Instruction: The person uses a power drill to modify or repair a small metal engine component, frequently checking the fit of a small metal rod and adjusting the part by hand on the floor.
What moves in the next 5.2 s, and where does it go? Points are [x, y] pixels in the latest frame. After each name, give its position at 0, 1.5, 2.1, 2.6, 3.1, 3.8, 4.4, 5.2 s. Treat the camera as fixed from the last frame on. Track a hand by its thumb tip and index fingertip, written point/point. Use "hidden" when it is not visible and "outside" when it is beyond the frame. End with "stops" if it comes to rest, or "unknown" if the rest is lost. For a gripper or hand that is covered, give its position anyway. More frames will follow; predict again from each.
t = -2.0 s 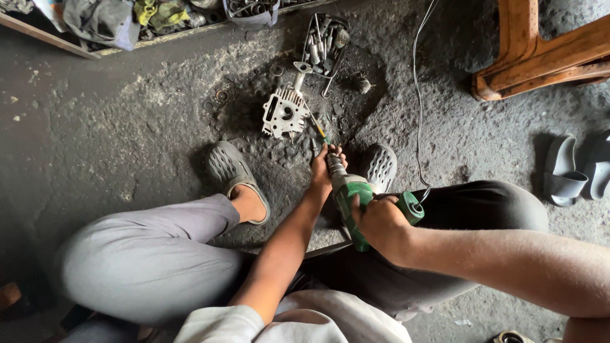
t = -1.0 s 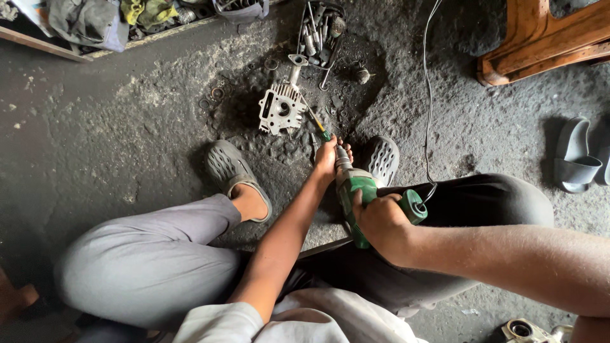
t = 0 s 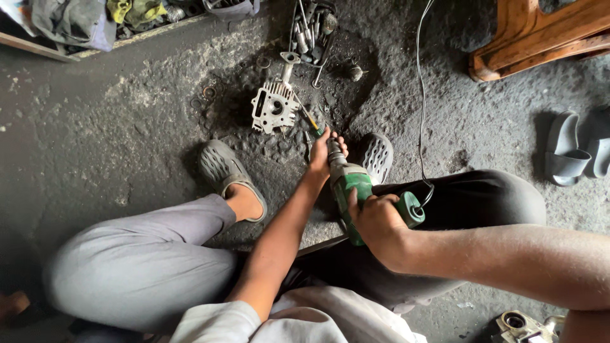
green power drill: [352, 190] [361, 190] [351, 192] [324, 201] [327, 184] [327, 189] [327, 191] [339, 171]
metal cylinder head with intake pipe: [274, 106] [274, 106] [274, 106] [274, 106] [272, 113] [258, 135] [245, 133] [287, 115]
thin metal rod bit: hidden [339, 132] hidden hidden hidden hidden [294, 142] hidden
left hand: [328, 127]/[335, 136] [360, 145]/[358, 148] [344, 155]/[339, 157] [265, 100]/[252, 104] [265, 107]/[259, 112] [238, 111]/[240, 117] [237, 116]/[236, 124] [277, 106]/[281, 115]
right hand: [383, 230]/[353, 189] [384, 232]/[354, 191] [374, 221]/[344, 188] [362, 219]/[327, 187] [356, 198]/[326, 165] [352, 202]/[327, 170] [368, 220]/[342, 172] [373, 214]/[362, 152]

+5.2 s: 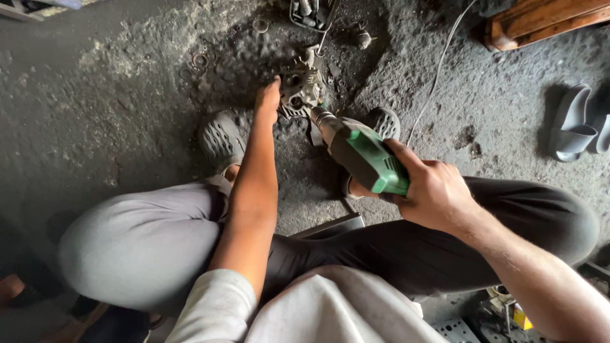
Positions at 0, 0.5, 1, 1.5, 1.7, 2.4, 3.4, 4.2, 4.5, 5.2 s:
green power drill: [364, 154] [347, 157] [332, 159] [358, 111] [343, 135] [323, 167] [345, 132] [326, 165] [336, 142] [346, 128]
right hand: [401, 201]/[390, 134] [387, 198]/[368, 140] [364, 193]/[350, 141] [401, 127]/[370, 89] [381, 158]/[361, 112] [342, 208]/[336, 151] [385, 156]/[365, 106] [346, 206]/[345, 149] [367, 170]/[358, 130] [384, 151]/[368, 117]

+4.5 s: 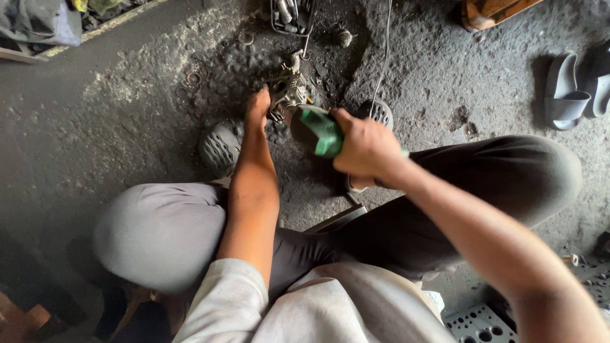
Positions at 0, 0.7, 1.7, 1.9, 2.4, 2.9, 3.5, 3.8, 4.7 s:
green power drill: [316, 131] [324, 116] [314, 162] [311, 158] [328, 103] [310, 142] [311, 169] [314, 173] [349, 142]
metal cylinder head with intake pipe: [289, 92] [287, 93] [289, 91] [290, 91] [289, 95] [292, 90] [294, 91] [297, 90] [264, 86]
left hand: [265, 84]/[266, 97] [266, 85]/[268, 97] [266, 83]/[269, 95] [267, 84]/[268, 98] [269, 84]/[270, 96] [267, 80]/[271, 96] [272, 79]/[272, 92] [277, 77]/[274, 93] [243, 85]/[246, 100]
right hand: [349, 154]/[337, 117] [362, 132]/[344, 103] [335, 202]/[338, 159] [332, 199]/[335, 152] [356, 130]/[350, 102] [339, 174]/[334, 125] [332, 209]/[330, 155] [335, 200]/[328, 160] [368, 182]/[370, 138]

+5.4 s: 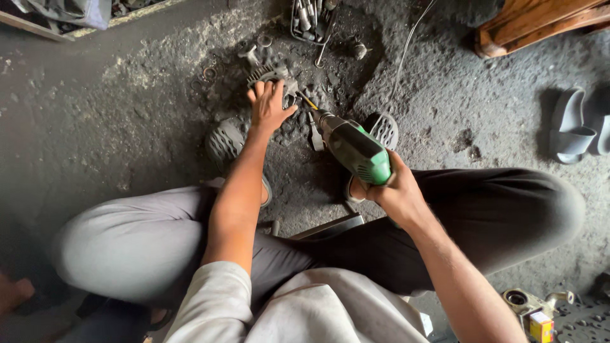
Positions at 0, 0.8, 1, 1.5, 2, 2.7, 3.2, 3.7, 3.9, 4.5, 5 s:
green power drill: [356, 150] [352, 138] [347, 134] [314, 144] [328, 126] [326, 107] [307, 120] [391, 127] [398, 125] [297, 123] [290, 113]
metal cylinder head with intake pipe: [274, 86] [285, 57] [283, 57] [284, 60] [271, 48] [270, 48] [269, 47] [279, 65] [277, 77] [282, 106] [282, 106]
left hand: [296, 108]/[282, 80] [274, 43]/[258, 35] [273, 45]/[261, 37] [276, 47]/[272, 40] [249, 39]/[250, 31] [247, 37]/[253, 34] [244, 35]/[248, 31] [280, 55]/[274, 41] [296, 102]/[293, 74] [263, 48]/[271, 56] [257, 60]/[258, 66]
right hand: [365, 193]/[368, 153] [362, 190]/[364, 157] [357, 187]/[358, 156] [344, 191]/[345, 124] [353, 176]/[353, 111] [353, 156]/[343, 90] [339, 166]/[336, 102] [398, 176]/[393, 126] [401, 169]/[406, 120] [330, 146]/[304, 115] [312, 137]/[284, 125]

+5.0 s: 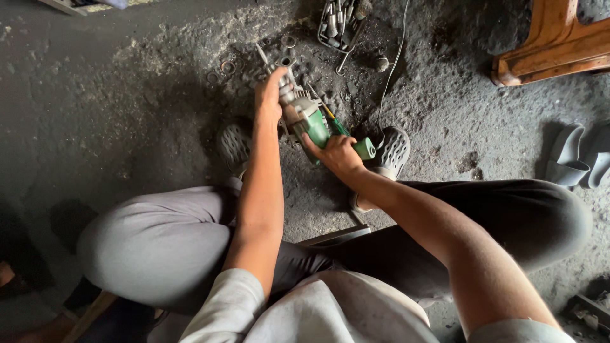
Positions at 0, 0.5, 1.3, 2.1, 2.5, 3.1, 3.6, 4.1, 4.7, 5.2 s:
green power drill: [311, 124] [348, 93] [372, 111] [394, 179] [413, 180] [415, 186] [406, 186] [410, 197] hidden hidden
metal cylinder head with intake pipe: [291, 110] [291, 110] [291, 110] [291, 110] [306, 117] [311, 110] [324, 92] [435, 105] [483, 169] [486, 148]
thin metal rod bit: [261, 53] [248, 18] [274, 9] [366, 99] hidden hidden hidden hidden hidden hidden
left hand: [284, 69]/[283, 75] [288, 30]/[289, 32] [331, 35]/[321, 42] [368, 104]/[375, 114] [317, 60]/[300, 61] [302, 71]/[295, 75] [314, 71]/[307, 69] [314, 53]/[342, 60] [354, 79]/[396, 81] [361, 86]/[394, 80]
right hand: [329, 150]/[304, 135] [390, 128]/[344, 110] [410, 136]/[392, 106] [438, 210]/[419, 168] [431, 215]/[425, 174] [431, 217]/[425, 174] [427, 212]/[419, 173] [437, 213]/[427, 178] [423, 214]/[418, 193] [412, 218]/[406, 209]

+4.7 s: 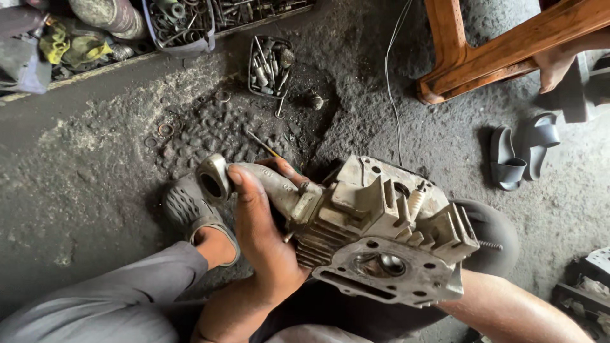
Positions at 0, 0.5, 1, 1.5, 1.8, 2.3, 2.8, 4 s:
green power drill: hidden hidden [360, 237] [355, 232] [350, 228] [353, 227] [352, 229] [349, 236]
metal cylinder head with intake pipe: [381, 233] [377, 214] [328, 188] [274, 179] [263, 183] [260, 177] stops
round wire brush attachment: [315, 101] [315, 101] [315, 101] [315, 101] [315, 101] [315, 101] [315, 101] [314, 168]
left hand: [235, 178]/[284, 165] [234, 191]/[280, 165] [235, 147]/[243, 136] [257, 129]/[261, 150] [249, 136]/[247, 149] [258, 125]/[248, 126] [323, 109]/[329, 98] [326, 171]/[311, 155]
right hand: [383, 250]/[375, 228] [377, 252]/[371, 243] [384, 249]/[372, 219] [386, 252]/[368, 214] [380, 246]/[362, 212] [383, 248]/[367, 215] [370, 246]/[360, 218] [373, 255]/[354, 223]

